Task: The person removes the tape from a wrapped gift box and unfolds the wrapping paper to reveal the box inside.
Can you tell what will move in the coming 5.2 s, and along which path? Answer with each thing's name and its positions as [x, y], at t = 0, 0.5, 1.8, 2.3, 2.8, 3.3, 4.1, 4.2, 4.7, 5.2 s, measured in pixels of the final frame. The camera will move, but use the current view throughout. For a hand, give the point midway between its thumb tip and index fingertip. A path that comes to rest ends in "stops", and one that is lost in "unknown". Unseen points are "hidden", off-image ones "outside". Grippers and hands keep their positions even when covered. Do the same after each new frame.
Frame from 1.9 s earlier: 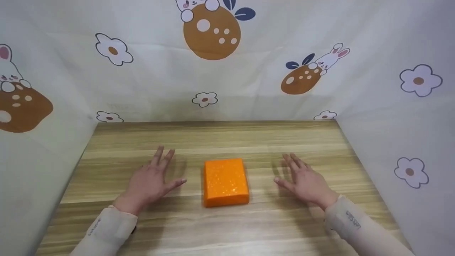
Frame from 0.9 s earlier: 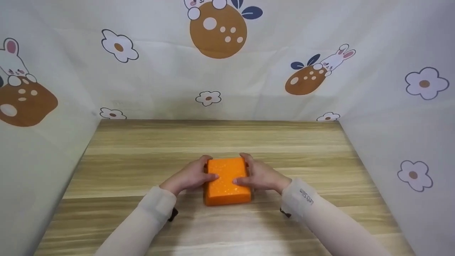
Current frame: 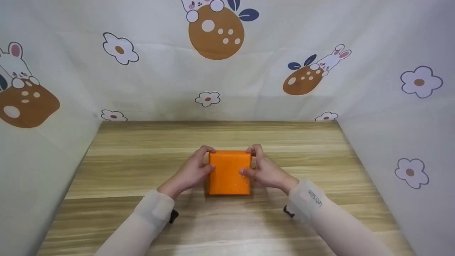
left hand: [213, 161] [212, 159] [212, 165] [213, 178] [212, 186] [216, 182] stops
right hand: [241, 164] [240, 165] [242, 164] [241, 174] [245, 179] [241, 178] [229, 181] [229, 181] [234, 191] [239, 194]

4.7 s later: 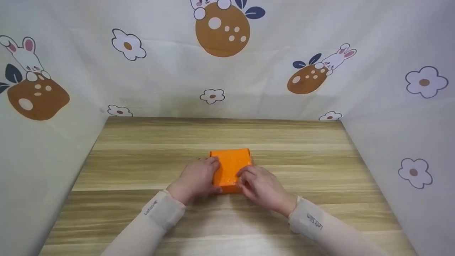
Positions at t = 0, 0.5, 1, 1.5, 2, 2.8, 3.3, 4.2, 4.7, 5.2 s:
right hand: [236, 187] [242, 190] [246, 176] [241, 177] [240, 177] [231, 179] [230, 183] [244, 180] [239, 178] [237, 180]

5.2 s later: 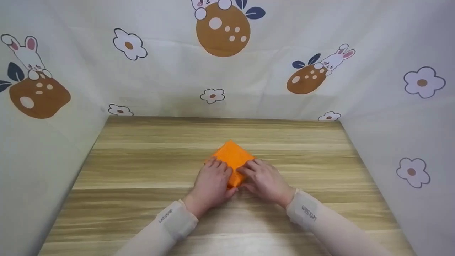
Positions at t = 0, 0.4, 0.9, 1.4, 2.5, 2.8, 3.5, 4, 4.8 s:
left hand: [230, 183] [225, 182] [228, 181] [227, 181] [217, 175] [215, 173] [226, 182] [221, 177] [219, 176]
right hand: [236, 179] [239, 176] [239, 175] [238, 176] [240, 177] [243, 177] [240, 172] [237, 179] [227, 174]

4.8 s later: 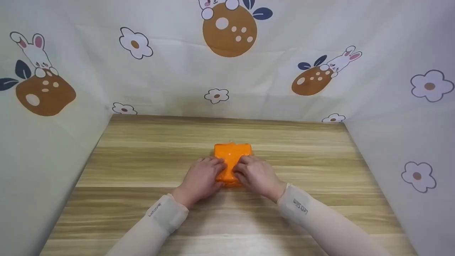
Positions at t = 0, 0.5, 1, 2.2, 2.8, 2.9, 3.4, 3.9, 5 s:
orange wrapping paper: [232, 164] [233, 164] [234, 166] [234, 169] [231, 168] [231, 166] [231, 165] [223, 167] [211, 172]
left hand: [222, 176] [222, 176] [222, 176] [226, 176] [220, 169] [219, 168] [221, 171] [195, 168] [175, 184]
right hand: [230, 174] [234, 175] [239, 188] [251, 177] [245, 177] stops

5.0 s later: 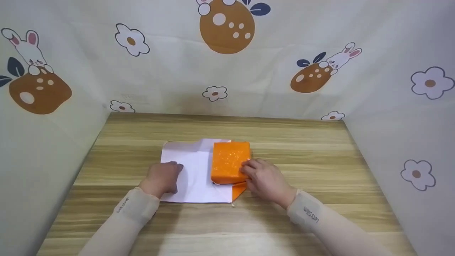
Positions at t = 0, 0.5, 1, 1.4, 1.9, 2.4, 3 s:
orange wrapping paper: [209, 170] [209, 170] [206, 170] [207, 170] [210, 171] [221, 173] [231, 176]
right hand: [240, 176] [228, 177] [210, 176] [224, 175] [259, 170] [275, 171] [280, 185]

